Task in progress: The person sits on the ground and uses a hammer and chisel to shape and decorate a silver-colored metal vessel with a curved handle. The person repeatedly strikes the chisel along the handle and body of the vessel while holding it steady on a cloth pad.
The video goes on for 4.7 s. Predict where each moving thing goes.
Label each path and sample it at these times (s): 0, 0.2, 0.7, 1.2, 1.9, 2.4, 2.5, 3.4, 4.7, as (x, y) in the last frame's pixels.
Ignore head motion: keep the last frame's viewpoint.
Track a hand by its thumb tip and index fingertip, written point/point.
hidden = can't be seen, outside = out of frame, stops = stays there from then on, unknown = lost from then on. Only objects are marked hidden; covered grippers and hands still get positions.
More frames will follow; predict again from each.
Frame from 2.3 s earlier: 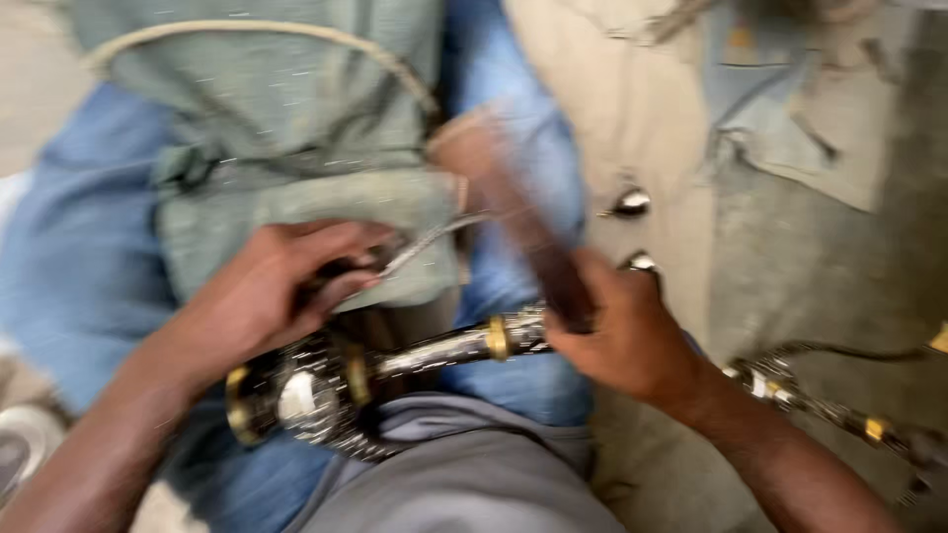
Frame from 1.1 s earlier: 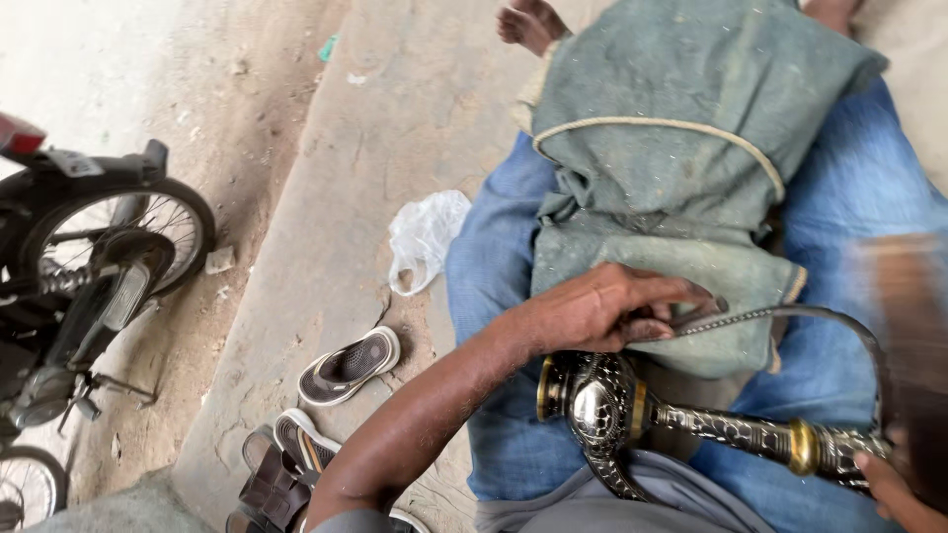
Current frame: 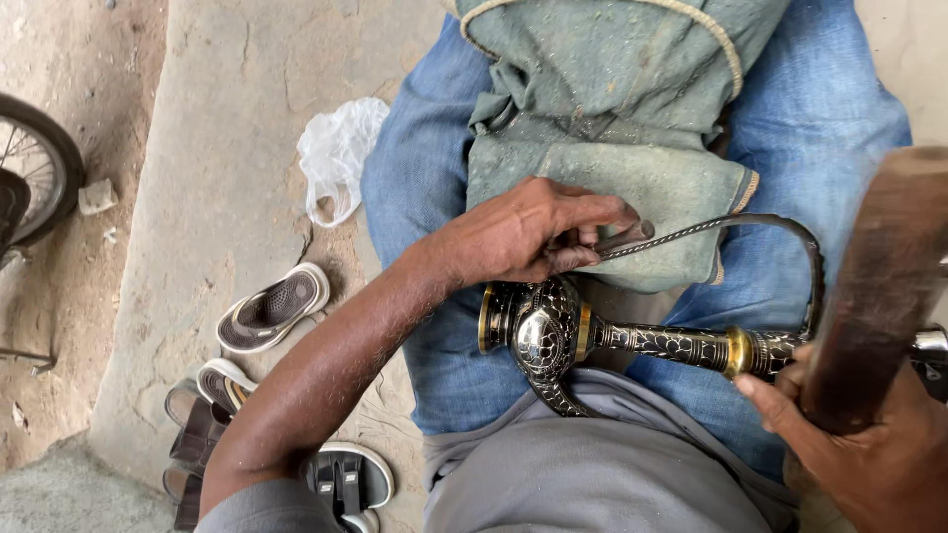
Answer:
dark wooden mallet stick: (874, 311) (836, 321) (783, 347) (761, 365) (822, 366) (903, 342) (940, 322) (782, 173) (750, 199)
small metal chisel: (625, 237) (626, 239) (626, 260) (628, 273) (636, 268) (582, 208) (570, 210) (584, 217) (573, 227)
left hand: (589, 261)/(639, 213) (596, 263)/(644, 215) (599, 276)/(648, 243) (602, 284)/(651, 258) (609, 283)/(652, 252) (585, 242)/(593, 196) (579, 244)/(573, 197) (590, 254)/(580, 198) (591, 258)/(571, 214)
right hand: (745, 386)/(800, 357) (745, 403)/(798, 366) (740, 411)/(788, 390) (740, 429)/(783, 397) (759, 418)/(812, 415) (803, 434)/(827, 409) (847, 416)/(865, 384) (864, 253)/(857, 202) (863, 243)/(817, 155)

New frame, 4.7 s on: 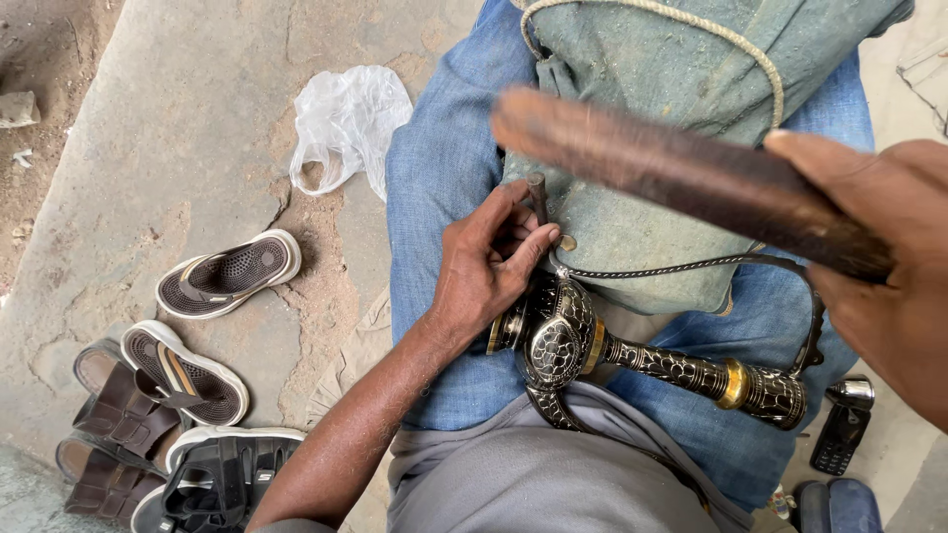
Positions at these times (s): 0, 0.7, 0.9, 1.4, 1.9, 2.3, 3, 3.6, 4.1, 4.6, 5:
engraved metal ewer with curved handle and spout: (619, 352) (619, 352) (619, 352) (619, 352) (619, 352) (619, 352) (619, 352) (549, 348) (551, 359) stops
dark wooden mallet stick: (718, 185) (726, 156) (722, 184) (764, 238) (891, 229) (878, 227) (880, 418) (787, 365) (876, 385) outside outside
small metal chisel: (539, 203) (539, 214) (537, 209) (543, 222) (613, 204) (597, 202) (549, 179) (412, 234) (654, 208) (748, 201) (781, 222)
left hand: (554, 237)/(539, 189) (557, 242)/(539, 199) (556, 242)/(538, 195) (563, 244)/(543, 209) (602, 231)/(629, 182) (586, 234)/(611, 179) (549, 221)/(559, 166) (445, 257)/(436, 233) (649, 259)/(661, 229) (741, 244)/(751, 197) (759, 266)/(797, 202)
right hand: (819, 238)/(788, 143) (818, 248)/(810, 168) (805, 248)/(800, 166) (856, 283)/(845, 221) (794, 331)/(815, 332) (771, 329)/(807, 297) (810, 379)/(833, 376) (688, 411)/(736, 358) (785, 428)/(814, 401) (915, 367)/outside outside

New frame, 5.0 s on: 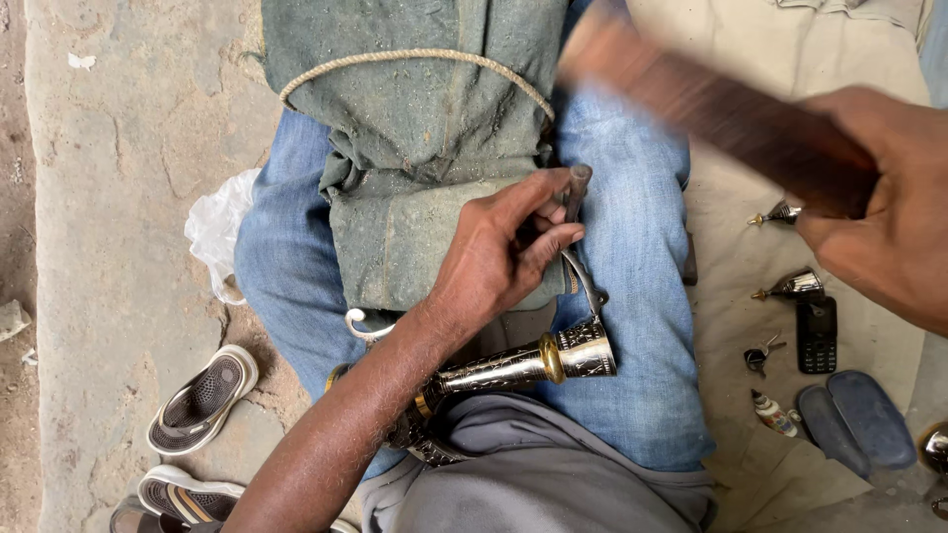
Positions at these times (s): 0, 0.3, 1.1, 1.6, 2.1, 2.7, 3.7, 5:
dark wooden mallet stick: (733, 121) (747, 139) (858, 131) (774, 206) (784, 181) (789, 211) hidden (826, 325)
small metal chisel: (575, 195) (580, 193) (597, 210) (602, 213) (604, 209) (612, 232) (618, 239) (624, 239)
left hand: (578, 239)/(576, 174) (584, 236)/(583, 169) (596, 250)/(595, 186) (597, 252)/(600, 189) (600, 256)/(604, 196) (611, 270)/(613, 208) (612, 280)/(615, 229) (593, 251)/(657, 216)
right hand: (832, 217)/(798, 169) (817, 232)/(802, 172) (845, 228)/(838, 166) (849, 246)/(836, 188) (842, 238)/(837, 192) (846, 253)/(838, 217) (866, 251)/(878, 230) (729, 387)/(768, 361)

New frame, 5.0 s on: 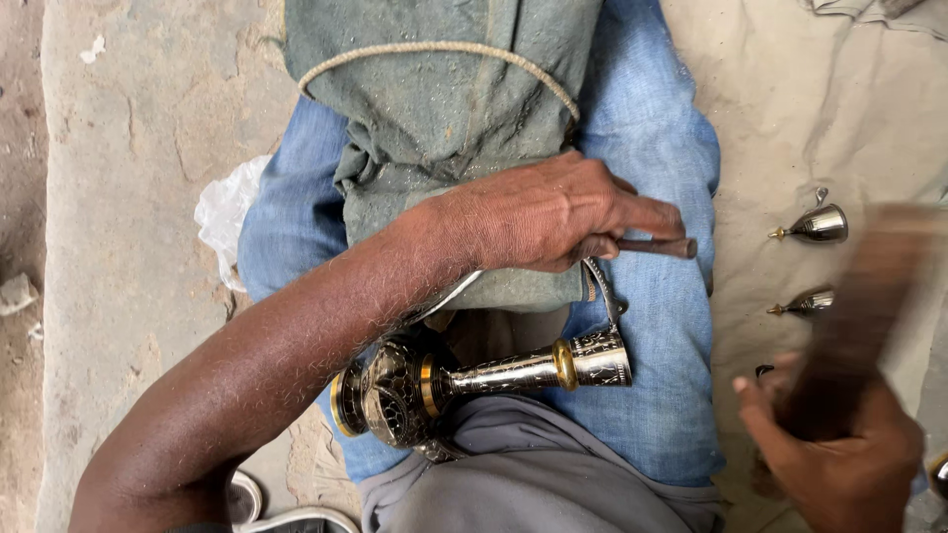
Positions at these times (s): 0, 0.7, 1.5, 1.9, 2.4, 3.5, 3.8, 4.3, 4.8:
dark wooden mallet stick: (847, 341) (867, 402) (853, 336) (856, 337) (805, 283) (790, 219) (786, 205) (740, 220) (833, 303)
small metal chisel: (652, 246) (648, 223) (636, 232) (629, 223) (610, 220) (584, 201) (564, 205) (552, 210) (542, 205)
left hand: (618, 256)/(687, 225) (611, 242)/(669, 205) (606, 245)/(671, 211) (600, 243)/(662, 202) (590, 237)/(629, 195) (564, 230)/(593, 172) (545, 236)/(573, 181) (540, 234)/(556, 180) (531, 234)/(549, 175)
right hand: (744, 397)/(785, 374) (781, 382)/(805, 380) (752, 368)/(781, 359) (732, 352)/(762, 340) (749, 350)/(769, 343) unknown

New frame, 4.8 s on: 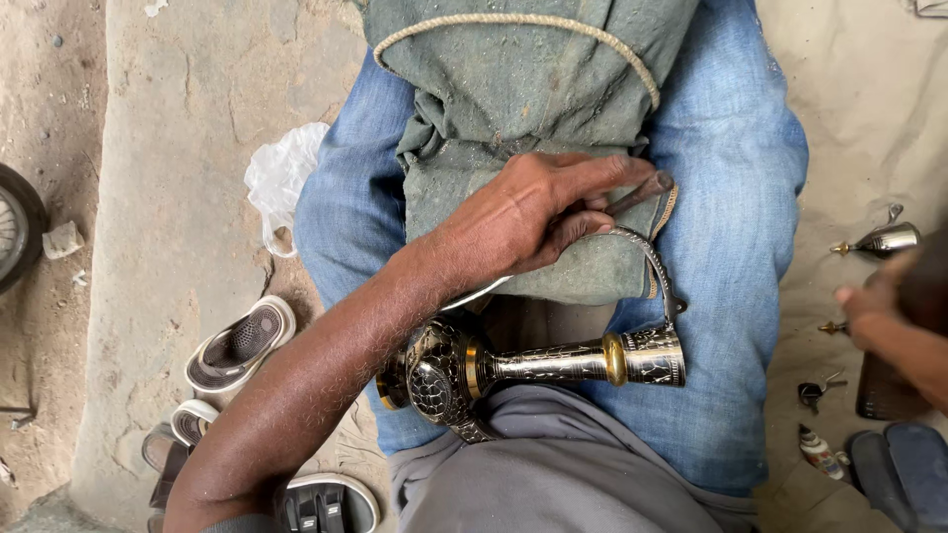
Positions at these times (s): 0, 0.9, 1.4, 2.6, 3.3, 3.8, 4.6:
engraved metal ewer with curved handle and spout: (505, 366) (505, 366) (505, 366) (541, 247) (536, 152) (551, 163) (551, 163)
dark wooden mallet stick: (911, 326) (819, 223) (893, 359) hidden (718, 309) hidden hidden
small metal chisel: (637, 195) (623, 203) (514, 178) hidden hidden (452, 67) hidden
left hand: (620, 225)/(650, 165) (603, 231)/(634, 175) (533, 235)/(533, 167) (590, 277)/(630, 187) (581, 130)/(589, 94) (501, 86)/(517, 34) (545, 467)/(604, 414)
right hand: (835, 303)/(861, 303) (807, 305)/(834, 314) (816, 340)/(832, 341) (819, 310)/(802, 307) (776, 369)/(784, 360) (642, 318)/(626, 312) (631, 317)/(631, 302)

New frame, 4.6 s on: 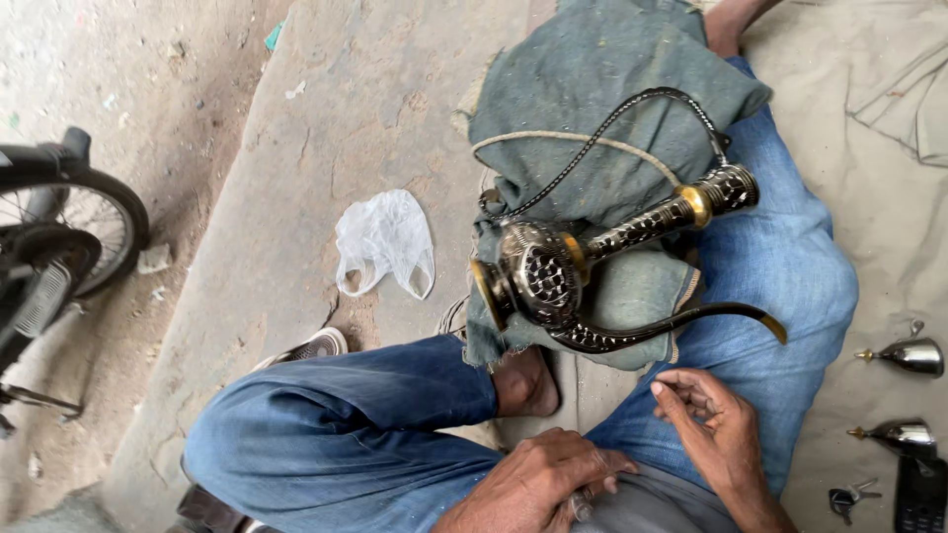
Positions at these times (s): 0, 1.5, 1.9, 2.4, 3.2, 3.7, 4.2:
engraved metal ewer with curved handle and spout: (597, 247) (498, 336) (534, 393) (601, 412) (470, 398) (483, 404) (483, 404)
dark wooden mallet stick: hidden hidden hidden hidden hidden (795, 506) (852, 528)
small metal chisel: hidden hidden hidden hidden hidden (470, 344) (578, 252)
left hand: (573, 505)/(630, 463) (533, 311)/(506, 293) (518, 348)/(519, 349) (583, 374)/(573, 391) (480, 366)/(465, 349) (466, 372)/(470, 331) (585, 281)/(594, 244)
right hand: (659, 392)/(660, 379) (727, 395)/(727, 381) (690, 428)/(668, 401) (721, 421)/(725, 406) (763, 412)/(778, 383) (711, 434)/(718, 417) (800, 473)/(821, 454)

